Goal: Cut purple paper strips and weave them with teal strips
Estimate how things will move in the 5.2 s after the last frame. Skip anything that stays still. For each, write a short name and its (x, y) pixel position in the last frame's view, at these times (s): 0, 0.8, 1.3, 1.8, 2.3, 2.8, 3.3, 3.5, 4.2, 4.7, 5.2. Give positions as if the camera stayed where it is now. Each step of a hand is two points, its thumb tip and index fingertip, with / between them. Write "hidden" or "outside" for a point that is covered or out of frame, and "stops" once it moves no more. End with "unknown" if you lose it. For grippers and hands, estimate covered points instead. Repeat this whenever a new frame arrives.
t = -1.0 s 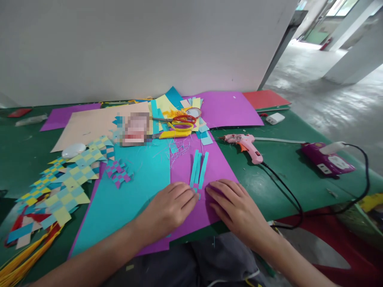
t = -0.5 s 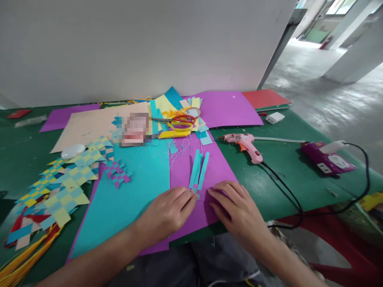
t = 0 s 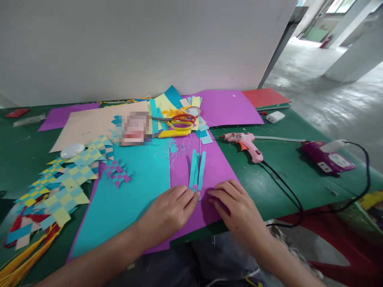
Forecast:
left hand: (191, 204)/(199, 196) (194, 206)/(198, 202) (194, 206)/(198, 203) (194, 208)/(200, 202) (185, 204)/(193, 198) (196, 201)/(188, 206) (196, 201)/(191, 202) (200, 203)/(193, 198) (201, 202)/(212, 183) (190, 199)/(196, 196) (188, 197)/(194, 196)
right hand: (214, 197)/(207, 194) (214, 196)/(211, 200) (214, 200)/(211, 203) (210, 200)/(209, 206) (210, 203)/(203, 197) stops

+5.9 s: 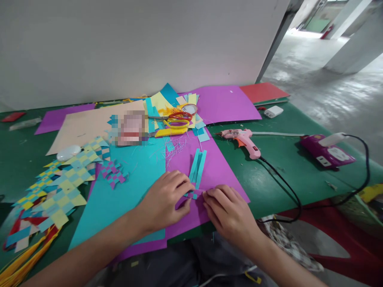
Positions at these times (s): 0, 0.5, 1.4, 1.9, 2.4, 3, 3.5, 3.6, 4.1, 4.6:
left hand: (189, 198)/(196, 192) (190, 198)/(199, 183) (192, 197)/(201, 174) (191, 198)/(196, 175) (191, 196)/(195, 182) (192, 195)/(196, 178) (198, 202)/(208, 175) (199, 203)/(208, 175) (195, 200)/(201, 179) (192, 197)/(198, 185)

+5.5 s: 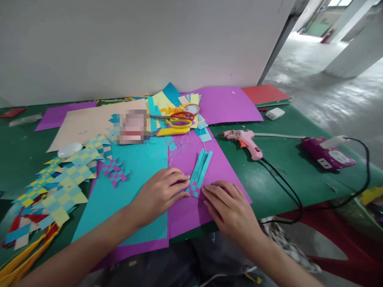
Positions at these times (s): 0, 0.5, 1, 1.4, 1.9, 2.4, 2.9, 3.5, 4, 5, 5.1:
left hand: (188, 194)/(192, 186) (187, 193)/(193, 188) (189, 196)/(195, 190) (187, 196)/(194, 191) (196, 198)/(196, 192) (194, 197)/(195, 192) (191, 196)/(199, 190) (191, 198)/(198, 193) (191, 197)/(199, 193) (183, 194)/(187, 189) (184, 193)/(184, 182)
right hand: (207, 200)/(200, 190) (206, 201)/(199, 190) (207, 201)/(200, 191) (207, 201)/(199, 191) (207, 202)/(200, 191) (207, 201)/(199, 192) (206, 202)/(199, 193) (204, 182)/(204, 182) (206, 186)/(205, 185) (195, 183)/(191, 176) (195, 183)/(191, 176)

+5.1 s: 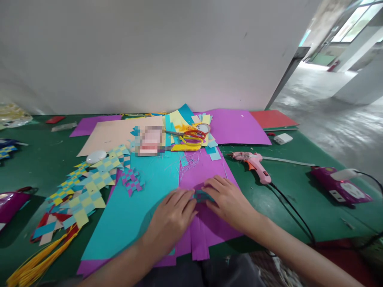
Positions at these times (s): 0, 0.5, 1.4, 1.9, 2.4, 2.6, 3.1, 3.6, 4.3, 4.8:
left hand: (196, 209)/(195, 197) (196, 202)/(195, 194) (194, 188)/(195, 189) (193, 188)/(194, 190) (193, 190)/(188, 200) (198, 198)/(182, 207) (196, 196)/(183, 204) (196, 196)/(187, 207) (193, 193)/(188, 204) (195, 198)/(191, 209)
right hand: (205, 200)/(202, 192) (202, 199)/(202, 199) (198, 194)/(204, 196) (198, 197)/(204, 199) (198, 198)/(201, 199) (197, 191)/(201, 196) (199, 188)/(203, 193) (198, 196)/(201, 195) (199, 188)/(203, 192) (198, 195)/(202, 197)

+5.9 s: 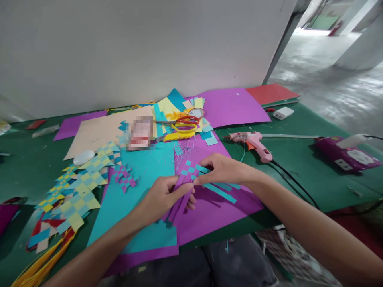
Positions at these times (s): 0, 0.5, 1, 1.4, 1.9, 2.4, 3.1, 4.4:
teal and purple paper weave with long loose strips: (192, 174) (190, 174) (194, 183) (196, 183) (197, 183) (194, 180) (187, 172) (185, 176)
left hand: (195, 184)/(193, 195) (193, 180)/(191, 193) (196, 187)/(195, 202) (197, 188)/(196, 203) (194, 186)/(192, 206) (192, 181)/(192, 199) (190, 175)/(185, 187) (190, 179)/(188, 210)
right hand: (194, 182)/(214, 171) (191, 183)/(212, 172) (188, 182)/(193, 180) (190, 180)/(191, 180) (194, 195)/(182, 182) (194, 188)/(182, 172) (194, 172)/(201, 178) (194, 171)/(191, 174)

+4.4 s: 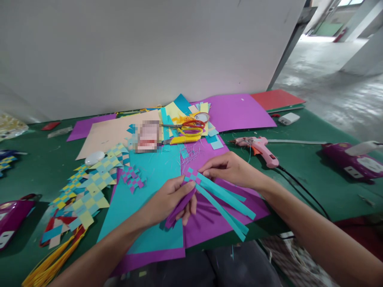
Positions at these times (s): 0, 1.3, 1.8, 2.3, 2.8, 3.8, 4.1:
teal and purple paper weave with long loose strips: (193, 178) (194, 183) (195, 187) (194, 189) (194, 190) (193, 178) (192, 180)
left hand: (198, 181)/(196, 211) (190, 176)/(186, 187) (191, 177)/(187, 190) (192, 177)/(187, 192) (192, 178)/(187, 192) (192, 176)/(188, 187) (193, 178)/(188, 189)
right hand: (202, 173)/(199, 176) (197, 185)/(212, 187) (197, 189)/(211, 190) (196, 190)/(211, 191) (195, 189)/(207, 193) (199, 185)/(192, 165) (202, 189)/(195, 171)

